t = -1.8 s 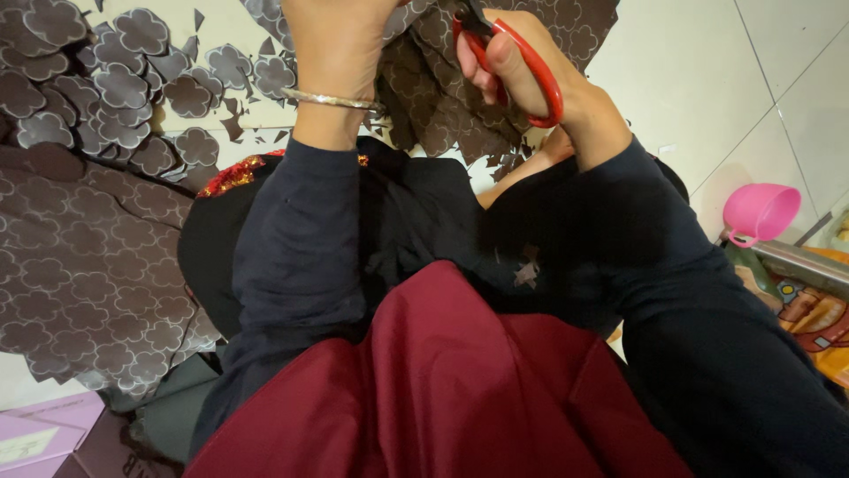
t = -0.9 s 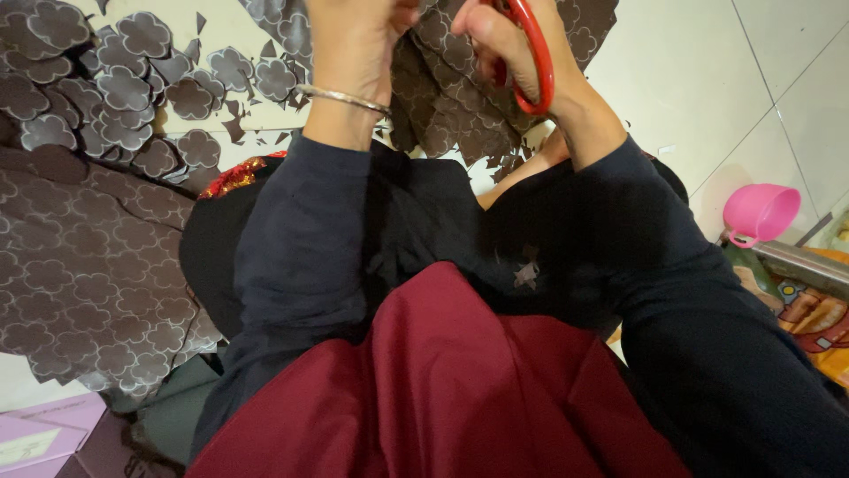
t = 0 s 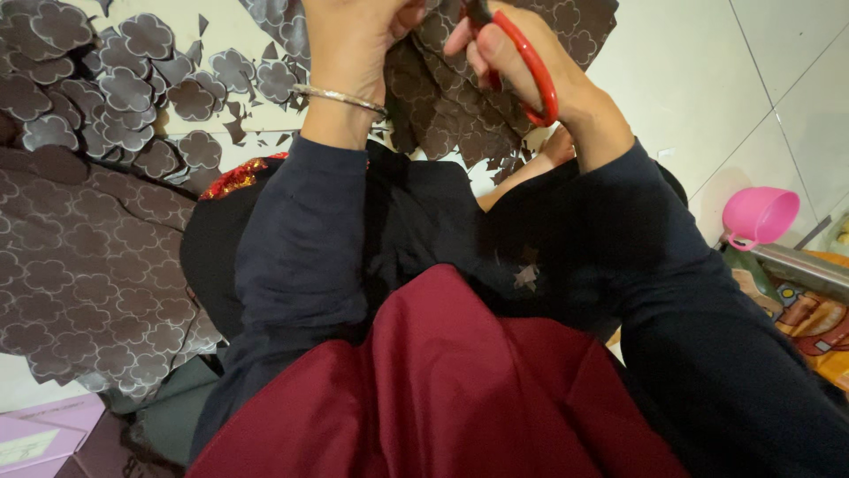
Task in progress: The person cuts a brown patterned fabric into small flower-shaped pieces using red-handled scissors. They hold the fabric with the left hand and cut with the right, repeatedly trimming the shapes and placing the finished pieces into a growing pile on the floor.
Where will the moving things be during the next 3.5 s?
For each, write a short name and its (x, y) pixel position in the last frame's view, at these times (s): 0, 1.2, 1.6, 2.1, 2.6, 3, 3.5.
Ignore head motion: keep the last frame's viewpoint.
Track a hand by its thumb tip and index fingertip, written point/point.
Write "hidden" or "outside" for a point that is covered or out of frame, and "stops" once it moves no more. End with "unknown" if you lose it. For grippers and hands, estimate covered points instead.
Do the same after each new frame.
red-handled scissors: (491, 27) (481, 20) (481, 6) outside (488, 11) (470, 52) (456, 47)
right hand: (493, 38)/(460, 51) (503, 30)/(468, 61) (509, 18)/(473, 53) (500, 6)/(482, 47) (496, 14)/(458, 47) (474, 62)/(449, 79) (462, 60)/(437, 78)

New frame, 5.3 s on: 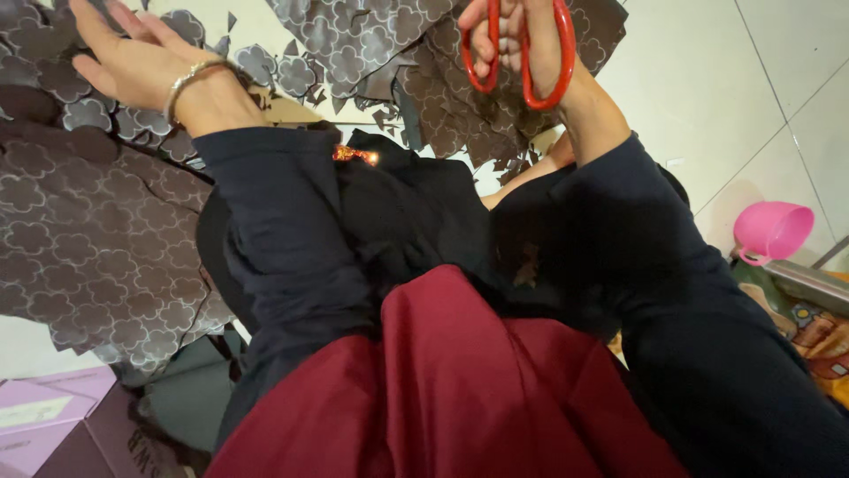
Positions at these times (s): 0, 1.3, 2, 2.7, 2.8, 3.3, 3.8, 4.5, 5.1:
red-handled scissors: (513, 24) (561, 44) (577, 54) (641, 16) (643, 13) (593, 2) outside (540, 11) (487, 51)
brown flower-patterned fabric sheet: (356, 33) (356, 33) (356, 33) (422, 11) (424, 9) outside (520, 17) outside outside
left hand: outside (330, 93)/(311, 68) (374, 121)/(371, 85) (390, 28)/(352, 29) (397, 23)/(357, 16) (424, 7)/(418, 16) (453, 34)/(489, 30) outside outside
right hand: outside/(473, 17) (590, 1)/(510, 42) (615, 31)/(524, 66) outside outside outside/(542, 35) (591, 7)/outside (523, 6)/(512, 31) (479, 65)/(464, 70)

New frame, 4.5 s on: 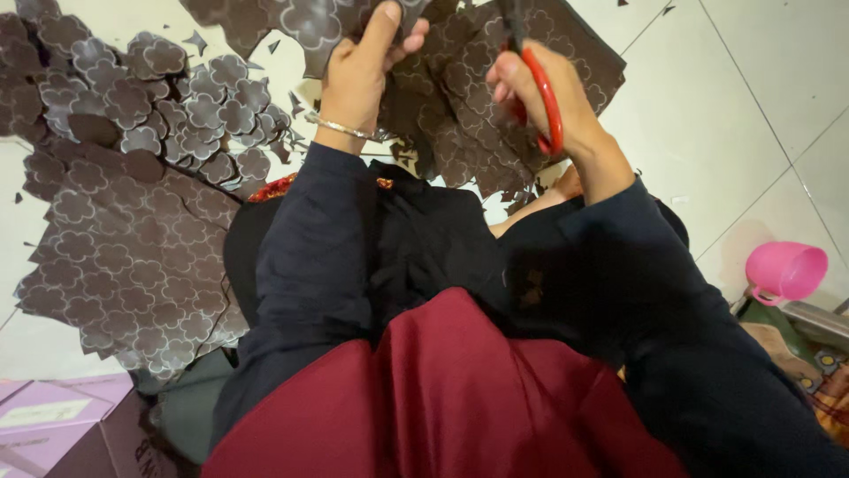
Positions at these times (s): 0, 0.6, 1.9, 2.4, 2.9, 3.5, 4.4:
red-handled scissors: (523, 60) (471, 93) (473, 85) (476, 85) (478, 83) (479, 79) (493, 97)
brown flower-patterned fabric sheet: (318, 19) (327, 24) (337, 26) (335, 27) (332, 27) (326, 30) hidden
left hand: (389, 16)/(408, 9) (414, 22)/(417, 12) (428, 21)/(436, 31) (430, 15)/(438, 34) (428, 16)/(440, 26) (418, 20)/(429, 18) unknown
right hand: (505, 55)/(499, 77) (462, 106)/(452, 110) (481, 101)/(470, 118) (482, 100)/(479, 118) (485, 103)/(487, 118) (480, 101)/(487, 118) (507, 107)/(486, 132)

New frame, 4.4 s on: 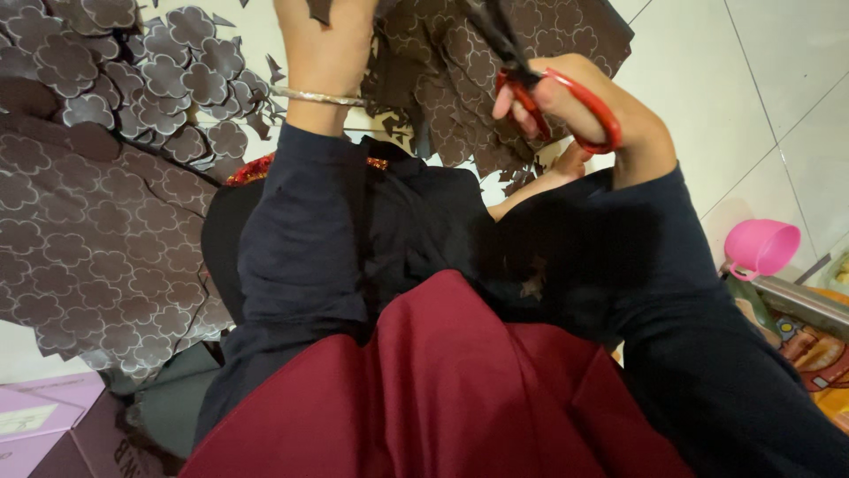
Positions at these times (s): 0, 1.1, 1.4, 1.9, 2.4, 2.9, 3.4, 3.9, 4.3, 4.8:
red-handled scissors: (523, 77) (522, 94) (510, 84) (509, 71) (527, 73) (542, 84) (549, 87) (545, 108) (532, 66) (526, 86)
brown flower-patterned fabric sheet: hidden (414, 22) (398, 17) (382, 21) (421, 19) (458, 32) (490, 37) (507, 55) (525, 52) (546, 48)
right hand: (545, 91)/(507, 115) (533, 118)/(505, 127) (535, 115)/(491, 121) (546, 105)/(505, 114) (553, 105)/(533, 112) (561, 119)/(544, 106) (575, 127)/(550, 111) (584, 130)/(563, 121) (524, 101)/(540, 105) (544, 122)/(522, 120)

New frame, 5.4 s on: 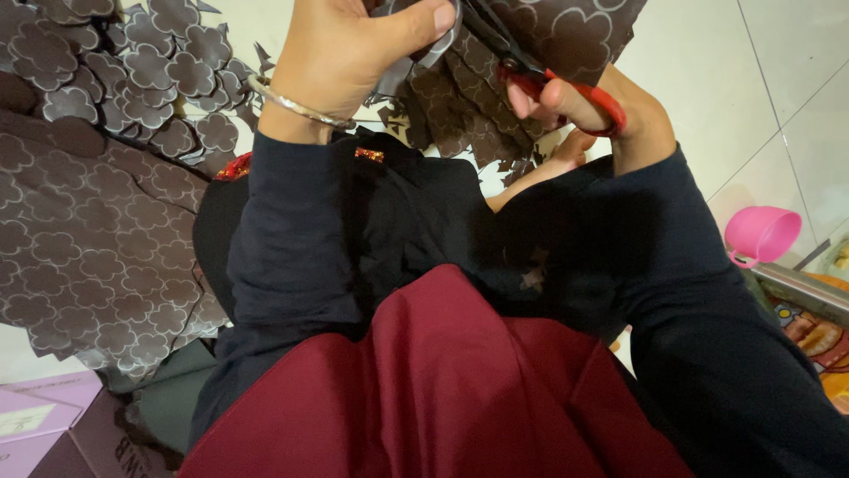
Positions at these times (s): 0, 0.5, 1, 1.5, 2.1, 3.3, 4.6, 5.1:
red-handled scissors: (528, 72) (528, 72) (514, 76) (513, 72) (504, 48) (513, 49) (558, 77) (539, 70)
brown flower-patterned fabric sheet: (557, 24) (557, 27) (543, 27) (542, 27) hidden outside (414, 42) (439, 75)
left hand: (447, 12)/(434, 4) (442, 19)/(429, 1) (437, 24)/(428, 10) (438, 23)/(431, 2) outside outside (438, 3)/outside (455, 28)/outside
right hand: (560, 102)/(524, 108) (569, 104)/(535, 108) (545, 110)/(520, 110) (535, 103)/(525, 109) (535, 73)/(514, 101) (558, 72)/(525, 111) (612, 83)/(559, 128) (592, 83)/(525, 122)

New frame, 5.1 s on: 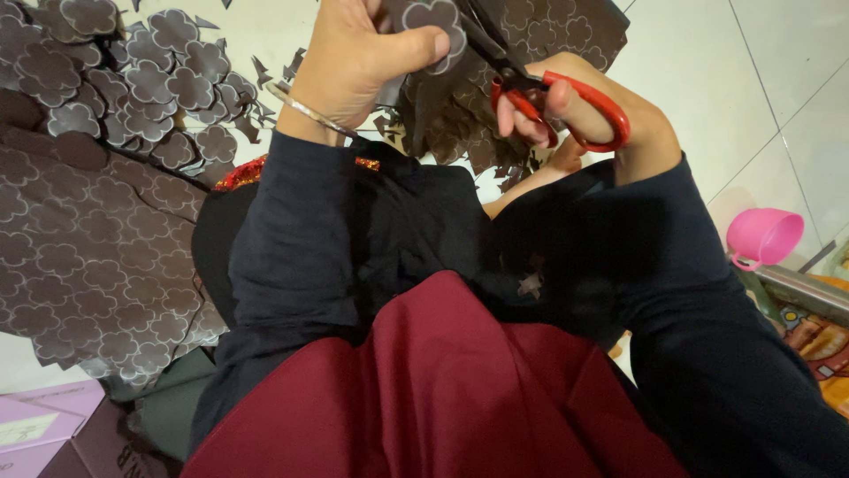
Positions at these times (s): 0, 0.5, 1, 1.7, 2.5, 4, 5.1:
red-handled scissors: (523, 82) (512, 85) (519, 89) (530, 62) (567, 27) (501, 44) (509, 43)
brown flower-patterned fabric sheet: (427, 86) (431, 99) (430, 112) (422, 73) (329, 56) stops
small flower-shaped fabric piece: (432, 33) (432, 46) (426, 55) (430, 22) (502, 42) (467, 20) hidden
left hand: (439, 43)/outside (440, 54)/(428, 14) (434, 61)/(433, 11) (423, 30)/(416, 32) (493, 59)/(492, 44) (455, 0)/outside outside
right hand: (572, 96)/(513, 131) (573, 101)/(513, 138) (578, 104)/(540, 142) (570, 77)/(527, 112) (519, 18)/(524, 24) (526, 75)/(476, 73) (542, 75)/(507, 90)

